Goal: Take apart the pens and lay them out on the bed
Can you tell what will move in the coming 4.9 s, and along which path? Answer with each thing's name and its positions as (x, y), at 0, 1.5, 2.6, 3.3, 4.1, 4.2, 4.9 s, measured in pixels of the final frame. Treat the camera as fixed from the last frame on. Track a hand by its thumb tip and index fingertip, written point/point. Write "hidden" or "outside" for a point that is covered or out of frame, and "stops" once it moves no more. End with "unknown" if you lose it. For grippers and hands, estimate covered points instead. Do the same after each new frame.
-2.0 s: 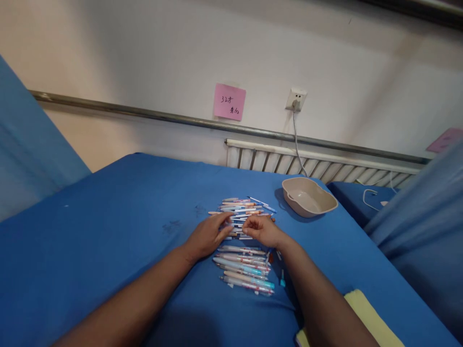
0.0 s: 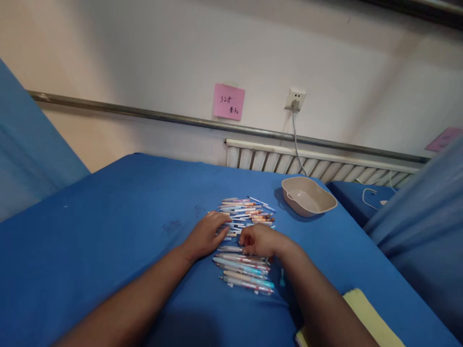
pale pink pen: (233, 249) (237, 228) (238, 226) (239, 226) hidden hidden hidden
pale lavender pen: (230, 252) (230, 252) (230, 252) (230, 252) (233, 250) (233, 249) (237, 227)
right hand: (246, 252)/(243, 246) (244, 231)/(244, 232) (246, 229)/(247, 230) (244, 227)/(248, 226) (250, 252)/(245, 250) (249, 251)/(245, 249) (245, 229)/(245, 228)

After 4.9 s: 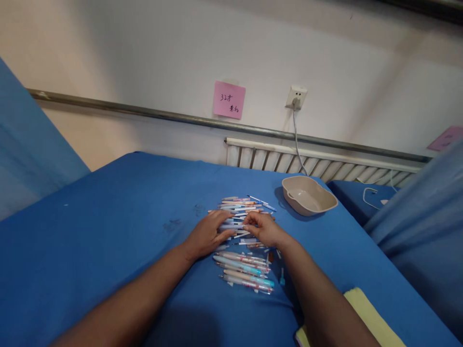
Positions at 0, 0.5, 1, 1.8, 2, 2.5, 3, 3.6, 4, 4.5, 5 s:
white pen with red print: (242, 256) (242, 256) (242, 256) (242, 256) (242, 256) (242, 256) (236, 267) (232, 254) (234, 245) (230, 242) (233, 247)
left hand: (234, 230)/(235, 223) (231, 227)/(235, 217) (229, 223)/(231, 217) (236, 237)/(238, 232) (233, 234)/(234, 235) (231, 237)/(238, 229) (230, 269)/(236, 263) (228, 247)/(231, 247) (229, 239)/(233, 232) (228, 243)/(231, 230) (225, 237)/(226, 240)
right hand: (245, 228)/(245, 227) (245, 228)/(245, 227) (248, 226)/(249, 225) (244, 234)/(245, 233) (250, 233)/(250, 232) (258, 229)/(255, 226) (243, 261)/(241, 259) (242, 252)/(238, 252) (245, 245)/(243, 244) stops

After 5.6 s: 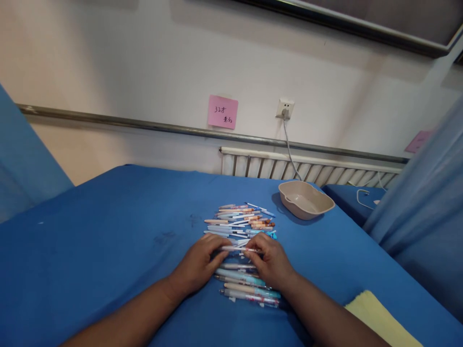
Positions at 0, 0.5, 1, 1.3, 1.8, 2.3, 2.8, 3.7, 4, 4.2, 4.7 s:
grey and white pen: (236, 266) (236, 266) (236, 266) (236, 266) (240, 267) (245, 257) (240, 252) (240, 250) (243, 252) (243, 250) (243, 241)
left hand: (228, 251)/(232, 243) (227, 248)/(232, 243) (223, 244)/(226, 236) (228, 252)/(235, 246) (232, 258)/(238, 257) (234, 261)/(238, 253) (231, 256)/(235, 239) (227, 249)/(229, 232) (226, 247)/(228, 234) (226, 248)/(231, 236) (226, 246)/(231, 245)
right hand: (248, 253)/(248, 253) (262, 238)/(262, 239) (260, 241)/(260, 242) (255, 255)/(253, 251) (251, 271)/(246, 264) (253, 259)/(248, 258) (251, 256)/(247, 255) (253, 253)/(249, 252) (253, 253)/(249, 253) (254, 251)/(250, 251) (266, 238)/(263, 239)

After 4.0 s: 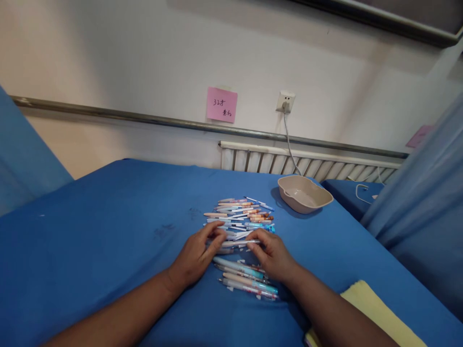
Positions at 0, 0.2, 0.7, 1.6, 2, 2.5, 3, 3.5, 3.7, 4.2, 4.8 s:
grey and white pen: (239, 243) (239, 241) (239, 232) hidden hidden hidden hidden hidden hidden hidden hidden
light blue pen: (239, 267) (239, 267) (239, 267) (239, 267) (243, 257) (243, 247) (241, 245) (244, 236) (246, 234) (242, 247) (245, 241)
left hand: (224, 240)/(226, 227) (224, 240)/(229, 229) (224, 238)/(229, 237) (224, 242)/(229, 230) (232, 257)/(238, 250) (229, 247)/(233, 237) (228, 247)/(232, 232) (226, 243)/(231, 240) (221, 236)/(224, 234) (232, 252)/(236, 249) (226, 246)/(230, 240)
right hand: (251, 245)/(247, 245) (252, 243)/(248, 243) (263, 231)/(260, 232) (254, 249)/(253, 245) (247, 262)/(241, 262) (249, 249)/(246, 250) (250, 248)/(248, 247) (258, 240)/(255, 239) (262, 237)/(260, 236) (249, 245)/(248, 247) (261, 241)/(259, 240)

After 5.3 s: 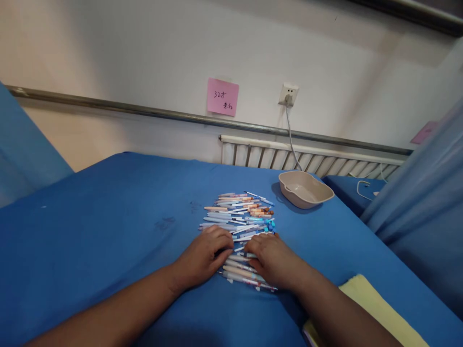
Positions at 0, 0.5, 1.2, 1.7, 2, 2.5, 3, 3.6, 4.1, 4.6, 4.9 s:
white patterned pen: (240, 258) (241, 251) (243, 244) (240, 244) (241, 244) (239, 243) (243, 235) (243, 239) hidden hidden hidden
white pen with pink print: (240, 265) (240, 265) (240, 265) (240, 265) (240, 265) (240, 265) (240, 265) (240, 265) (238, 264) (238, 260) (238, 250)
left hand: (232, 251)/(236, 254) (233, 249)/(238, 250) (230, 246)/(236, 232) (231, 249)/(236, 228) (231, 244)/(233, 249) (230, 244)/(232, 228) (229, 240)/(233, 238) (230, 244)/(233, 239) (232, 254)/(239, 252) (233, 251)/(238, 253) (235, 254)/(238, 249)
right hand: (250, 262)/(247, 257) (246, 253)/(247, 251) (246, 248)/(246, 248) (246, 248)/(247, 247) (247, 248)/(248, 247) (248, 246)/(250, 245) (261, 228)/(260, 231) (259, 241)/(261, 242) (250, 270)/(245, 269) (250, 264)/(246, 261) (250, 251)/(247, 253)

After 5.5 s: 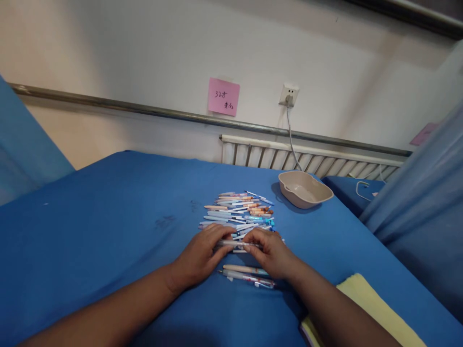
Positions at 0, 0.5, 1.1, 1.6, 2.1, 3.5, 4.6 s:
white pen with pink print: (237, 243) (239, 244) (238, 242) (241, 233) (242, 241) hidden hidden
peach and turquoise pen: (245, 270) (245, 270) (245, 270) (245, 270) (245, 270) (238, 267) (236, 245)
left hand: (232, 247)/(236, 232) (228, 240)/(232, 225) (225, 237)/(232, 228) (228, 239)/(231, 238) (231, 246)/(234, 244) stops
right hand: (247, 247)/(245, 249) (248, 246)/(247, 246) (249, 245)/(247, 245) (265, 232)/(262, 232) (254, 240)/(253, 238) (252, 272)/(248, 268) (245, 249)/(244, 253)

